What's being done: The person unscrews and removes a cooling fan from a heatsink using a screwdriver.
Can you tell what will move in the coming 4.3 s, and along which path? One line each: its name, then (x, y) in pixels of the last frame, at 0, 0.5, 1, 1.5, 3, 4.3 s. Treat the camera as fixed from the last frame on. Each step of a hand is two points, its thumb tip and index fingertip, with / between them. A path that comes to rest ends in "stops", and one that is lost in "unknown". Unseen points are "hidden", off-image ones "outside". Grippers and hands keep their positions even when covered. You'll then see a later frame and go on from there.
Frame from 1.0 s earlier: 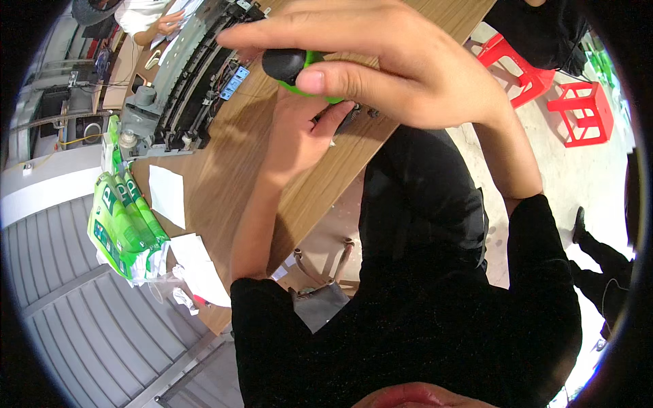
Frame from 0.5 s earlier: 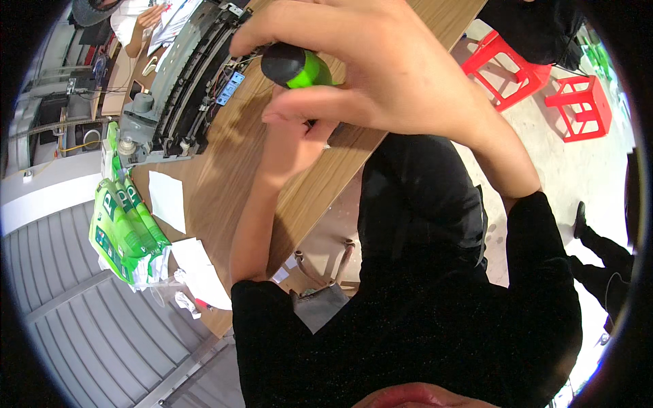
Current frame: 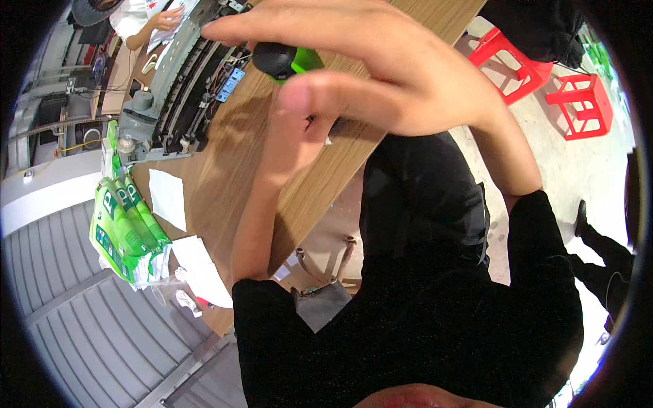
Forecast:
green and black screwdriver: (296, 62) (298, 66) (314, 54) (314, 68) (309, 74) (296, 66)
left hand: (333, 106)/(334, 95) (340, 110)/(335, 98) (340, 95)/(336, 86) (344, 96)/(340, 83) (333, 103)/(331, 96) (338, 110)/(333, 98)
right hand: (293, 96)/(230, 19) (339, 131)/(249, 51) (300, 74)/(272, 19) (320, 68)/(276, 34) (327, 122)/(254, 31) (296, 119)/(246, 20)

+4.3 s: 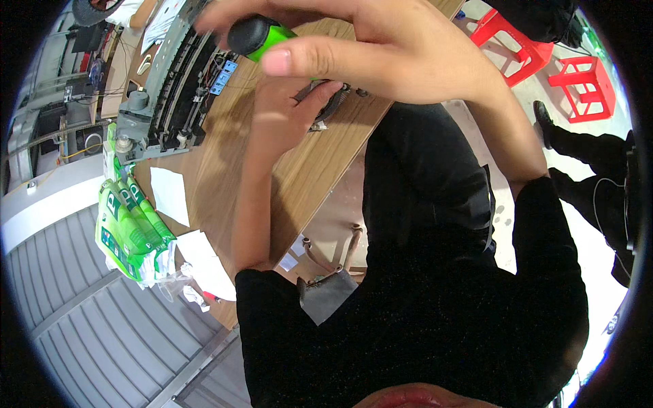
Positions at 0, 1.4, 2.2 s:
green and black screwdriver: (269, 41) (447, 146) (435, 143)
cooling fan with heatsink: (324, 100) (278, 61) outside
left hand: (334, 93)/(328, 81) (304, 63)/(275, 18) outside
right hand: (270, 95)/(217, 2) (399, 151)/(407, 142) (402, 146)/(410, 137)

